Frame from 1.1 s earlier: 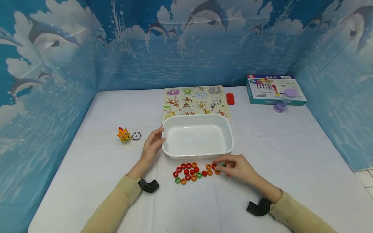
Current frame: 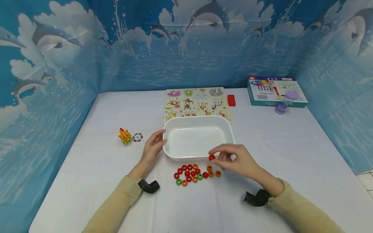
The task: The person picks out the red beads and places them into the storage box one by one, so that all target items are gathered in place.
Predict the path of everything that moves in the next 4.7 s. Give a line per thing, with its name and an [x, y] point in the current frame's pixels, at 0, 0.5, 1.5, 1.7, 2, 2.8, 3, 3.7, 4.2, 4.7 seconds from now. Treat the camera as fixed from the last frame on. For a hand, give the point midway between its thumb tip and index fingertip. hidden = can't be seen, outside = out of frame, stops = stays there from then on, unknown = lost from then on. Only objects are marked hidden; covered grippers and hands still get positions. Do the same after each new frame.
red bead: [212, 157] [177, 125] [178, 133] stops
red bead: [205, 175] [205, 175] [205, 175] [205, 175] [205, 175] [205, 174] [208, 173] [186, 122] [183, 132] [182, 132]
right hand: [217, 158] [182, 125] [185, 128] [193, 124] [206, 153] [209, 176] [211, 175] [193, 122] [187, 132] [188, 129]

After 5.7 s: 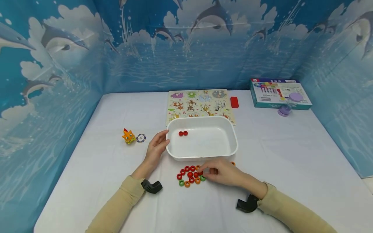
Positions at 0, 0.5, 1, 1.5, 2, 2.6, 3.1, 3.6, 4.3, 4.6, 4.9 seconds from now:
red bead: [200, 173] [202, 173] [204, 147] [189, 125] [189, 131] stops
red bead: [196, 175] [196, 175] [196, 175] [196, 175] [196, 175] [196, 175] [196, 175] [196, 175] [197, 175] [201, 168] [199, 133]
right hand: [207, 175] [207, 175] [209, 149] [195, 125] [194, 131] [196, 127] [203, 158] [200, 177] [200, 177] [205, 169] [204, 134]

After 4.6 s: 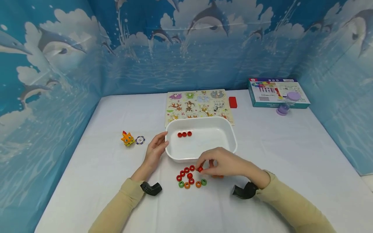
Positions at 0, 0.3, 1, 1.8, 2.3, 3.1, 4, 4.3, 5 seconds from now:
red bead: [200, 169] [197, 134] [194, 132] stops
red bead: [190, 175] [190, 175] [190, 175] [190, 175] [190, 175] [191, 174] [196, 129] [197, 127] [198, 132]
right hand: [204, 170] [202, 135] [199, 132] [201, 124] [199, 164] [195, 176] [201, 131] [202, 127] [202, 132]

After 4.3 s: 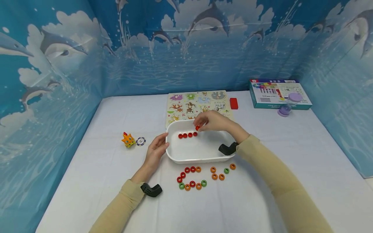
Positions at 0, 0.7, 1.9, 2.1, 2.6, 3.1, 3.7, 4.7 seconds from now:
red bead: [192, 184] [192, 184] [192, 184] [192, 184] [192, 182] [194, 177] [182, 133] [181, 144]
right hand: [203, 128] [202, 133] [196, 181] [196, 182] [196, 182] [198, 177] [187, 134] [183, 134]

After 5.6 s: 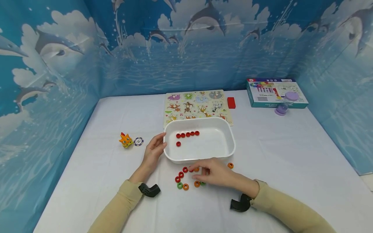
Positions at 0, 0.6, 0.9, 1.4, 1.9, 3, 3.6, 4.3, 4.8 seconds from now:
red bead: [191, 170] [191, 169] [191, 171] [192, 175] [187, 145] [184, 142] stops
right hand: [196, 175] [197, 170] [197, 172] [197, 175] [194, 145] [189, 141] [188, 137] [192, 173] [190, 173]

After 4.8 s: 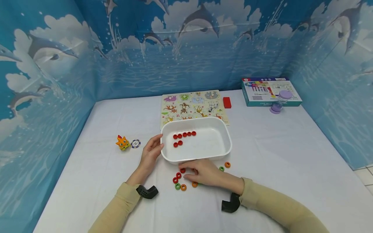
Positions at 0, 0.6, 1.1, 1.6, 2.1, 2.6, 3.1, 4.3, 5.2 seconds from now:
red bead: [183, 171] [184, 174] [188, 155] [185, 131] [186, 139] [185, 142] stops
red bead: [178, 175] [178, 175] [178, 175] [178, 175] [178, 175] [178, 175] [178, 175] [181, 177] [190, 136]
right hand: [187, 173] [188, 176] [192, 158] [189, 131] [190, 139] [190, 140] [189, 156] [185, 178] [195, 136]

